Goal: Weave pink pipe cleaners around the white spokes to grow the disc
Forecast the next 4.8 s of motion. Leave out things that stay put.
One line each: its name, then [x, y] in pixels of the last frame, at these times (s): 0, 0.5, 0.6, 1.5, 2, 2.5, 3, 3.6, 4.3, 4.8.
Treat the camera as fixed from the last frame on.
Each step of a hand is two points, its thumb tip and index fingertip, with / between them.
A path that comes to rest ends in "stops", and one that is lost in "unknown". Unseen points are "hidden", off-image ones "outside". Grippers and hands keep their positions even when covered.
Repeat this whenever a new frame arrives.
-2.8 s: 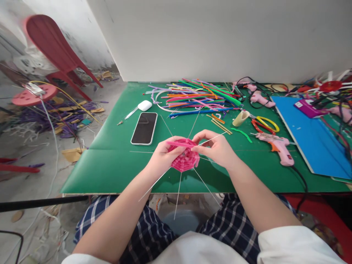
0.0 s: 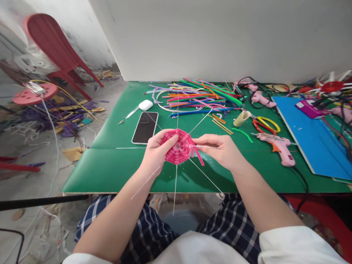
pink woven disc with white spokes: [178, 147] [179, 148] [179, 149] [179, 150] [180, 149] [182, 150] [179, 149] [176, 146] [174, 144] [181, 139]
left hand: [179, 136]/[179, 133] [181, 137]/[181, 135] [182, 138]/[182, 136] [183, 139]/[184, 137] [181, 138]/[182, 135] [182, 139]/[183, 136] [181, 138]/[182, 135] [178, 136]/[177, 132] [172, 134]/[171, 129] [183, 142]/[174, 125]
right hand: [196, 148]/[190, 142] [196, 151]/[189, 144] [196, 152]/[189, 145] [195, 153]/[191, 146] [193, 151]/[193, 145] [199, 141]/[198, 140] [205, 142]/[197, 137] [191, 146]/[188, 144] [189, 153]/[184, 145] [197, 139]/[194, 135]

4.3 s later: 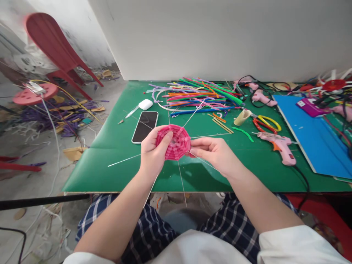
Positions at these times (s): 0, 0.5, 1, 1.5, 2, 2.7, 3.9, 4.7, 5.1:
pink woven disc with white spokes: [174, 143] [182, 139] [185, 156] [185, 163] [185, 164] [186, 172] [187, 168] stops
left hand: [172, 133]/[172, 129] [183, 142]/[174, 125] [159, 160]/[172, 137] [189, 156]/[188, 156] [188, 153]/[184, 155] [191, 159]/[188, 161] [189, 158]/[192, 161] [188, 156]/[193, 155] [189, 157]/[191, 160]
right hand: [189, 152]/[185, 144] [197, 138]/[195, 135] [195, 148]/[192, 147] [190, 155]/[188, 155] [198, 158]/[191, 157] [196, 165]/[197, 164] [193, 157]/[194, 155] [192, 158]/[194, 154] [191, 157]/[196, 156]

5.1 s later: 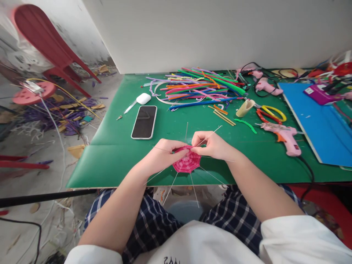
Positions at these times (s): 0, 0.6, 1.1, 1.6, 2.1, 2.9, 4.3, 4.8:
pink woven disc with white spokes: [186, 159] [185, 161] [187, 152] [185, 138] [190, 123] [185, 123] [190, 139] [189, 129]
left hand: [189, 151]/[192, 154] [189, 149]/[189, 156] [186, 151]/[192, 148] [172, 142]/[186, 129] [162, 131]/[159, 107] [183, 134]/[168, 116] [180, 139]/[182, 118] [179, 136]/[176, 118]
right hand: [191, 151]/[196, 149] [191, 150]/[194, 149] [194, 146]/[197, 146] [215, 146]/[214, 151] [197, 134]/[200, 140] [188, 140]/[187, 142] [202, 139]/[196, 123] [200, 131]/[198, 115]

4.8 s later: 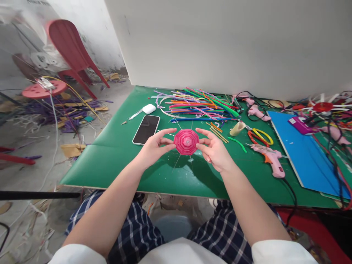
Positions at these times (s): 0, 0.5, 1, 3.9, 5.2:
left hand: [177, 146]/[176, 131] [175, 149]/[174, 130] [158, 131]/[155, 120] unknown
right hand: [196, 144]/[196, 130] [197, 145]/[195, 131] [202, 142]/[200, 143] [202, 111]/[202, 113] [210, 139]/[208, 139]

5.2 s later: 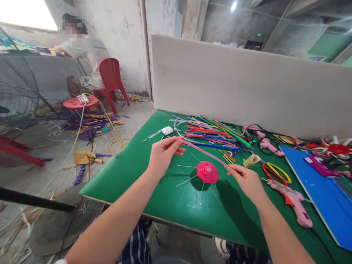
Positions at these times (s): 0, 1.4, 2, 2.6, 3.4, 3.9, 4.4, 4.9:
light pink pipe cleaner: [205, 153] [221, 174] [222, 174] [223, 171] [242, 168] [244, 170] [234, 171] [273, 210]
left hand: [182, 140]/[184, 140] [210, 170]/[214, 172] [209, 172]/[217, 174] [204, 168]/[206, 169] [197, 232]/[208, 224] [197, 238]/[194, 240] [208, 246]/[219, 236] [209, 260]/[216, 256]
right hand: [228, 168]/[225, 167] [232, 178]/[225, 173] [231, 178]/[223, 173] [232, 175]/[225, 171] [249, 173]/[242, 168] [250, 174]/[242, 170] [242, 174]/[234, 170] [214, 187]/[213, 166]

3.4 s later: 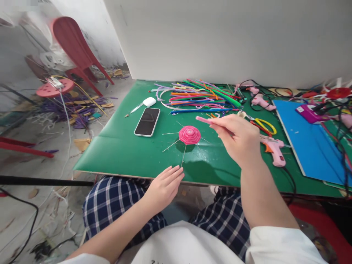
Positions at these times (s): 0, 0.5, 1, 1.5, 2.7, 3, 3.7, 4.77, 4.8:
pink woven disc with white spokes: [190, 135] [190, 135] [190, 135] [190, 135] [188, 141] [180, 146] [192, 167] [186, 160] [186, 160]
light pink pipe cleaner: [208, 122] [211, 123] [204, 127] [245, 157] [225, 161] [227, 166] [214, 131] [194, 142] [194, 142]
left hand: [177, 183]/[187, 176] [184, 188]/[182, 190] [187, 191]/[196, 184] [189, 200]/[195, 197] [176, 150]/[177, 134] [172, 143]/[178, 145] [190, 156]/[188, 169] [189, 147]/[191, 153] [189, 148]/[190, 153]
right hand: [215, 125]/[208, 122] [216, 126]/[209, 124] [211, 129]/[204, 127] [192, 147]/[191, 129] [194, 142]/[192, 142] [199, 149]/[190, 135] [219, 134]/[208, 127] [197, 141]/[188, 142] [196, 141]/[188, 143]

